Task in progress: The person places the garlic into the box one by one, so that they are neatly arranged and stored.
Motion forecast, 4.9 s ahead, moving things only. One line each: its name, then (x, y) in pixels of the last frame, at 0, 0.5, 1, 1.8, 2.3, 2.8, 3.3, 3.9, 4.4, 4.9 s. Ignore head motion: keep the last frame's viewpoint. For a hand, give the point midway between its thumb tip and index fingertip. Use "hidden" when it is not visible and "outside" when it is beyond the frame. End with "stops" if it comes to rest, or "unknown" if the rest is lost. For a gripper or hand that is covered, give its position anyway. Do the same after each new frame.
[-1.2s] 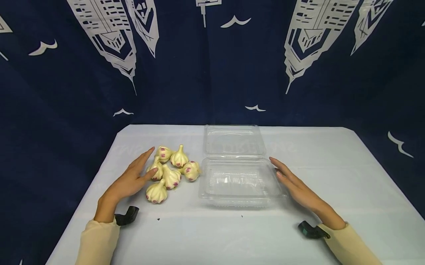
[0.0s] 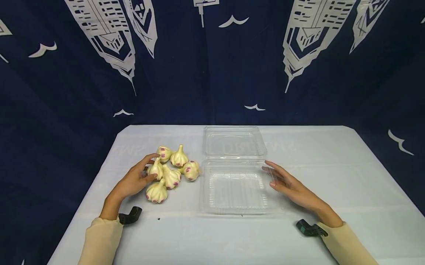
garlic bulb: (155, 170) (156, 170) (148, 163) (178, 157) (213, 153) (241, 161) (250, 176) (257, 177) stops
left hand: (163, 165) (164, 165) (156, 158) (184, 155) (223, 148) (251, 155) (259, 172) (266, 172) stops

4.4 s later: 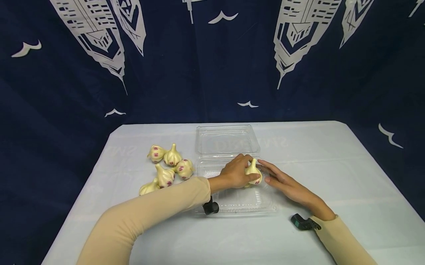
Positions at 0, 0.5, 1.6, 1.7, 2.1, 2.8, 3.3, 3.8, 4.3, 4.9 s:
left hand: (261, 169) (261, 169) (254, 162) (252, 161) (241, 156) (210, 142) (186, 143) (184, 150) (184, 155) (184, 155)

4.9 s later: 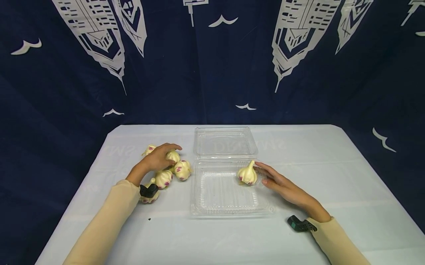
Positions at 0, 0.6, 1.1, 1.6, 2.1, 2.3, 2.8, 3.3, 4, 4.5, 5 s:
garlic bulb: (173, 158) (173, 150) (176, 146) (189, 146) (200, 152) (205, 154) (221, 167) (237, 182) (247, 189) (249, 194) (252, 197)
left hand: (183, 156) (183, 147) (187, 143) (198, 142) (209, 148) (214, 151) (231, 163) (245, 178) (255, 187) (257, 192) (260, 195)

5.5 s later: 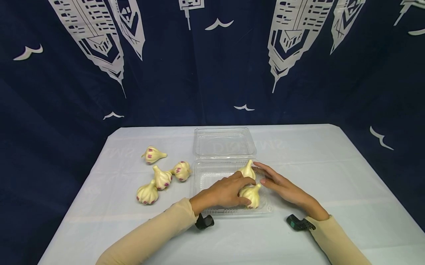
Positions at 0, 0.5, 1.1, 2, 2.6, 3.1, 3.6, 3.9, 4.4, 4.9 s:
garlic bulb: (152, 155) (152, 155) (152, 155) (152, 155) (159, 152) (159, 154) (157, 148) (157, 143) (164, 139) (174, 141)
left hand: (257, 194) (251, 189) (223, 171) (171, 150) (170, 153) (169, 156) (167, 149) (168, 144) (175, 138) (185, 137)

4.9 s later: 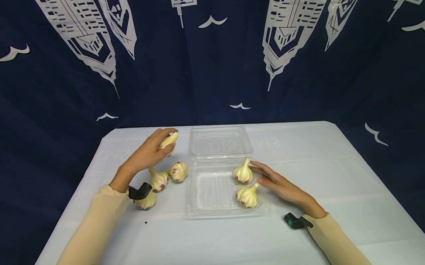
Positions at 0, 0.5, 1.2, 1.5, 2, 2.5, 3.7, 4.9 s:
garlic bulb: (168, 142) (178, 148) (194, 151) (201, 154) (211, 160) (219, 165) (226, 173) (224, 174)
left hand: (180, 138) (194, 142) (207, 148) (215, 155) (224, 161) (232, 164) (237, 173) (232, 167)

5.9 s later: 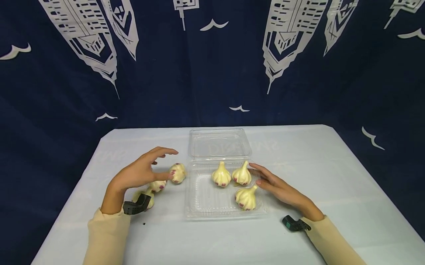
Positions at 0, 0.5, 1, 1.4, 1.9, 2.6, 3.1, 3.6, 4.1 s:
garlic bulb: (158, 184) (158, 184) (158, 184) (157, 181) (157, 182) (153, 178) (152, 173) (159, 169) (173, 169)
left hand: (179, 165) (166, 168) (165, 174) (166, 176) (166, 180) (163, 178) (161, 171) (169, 168) (183, 170)

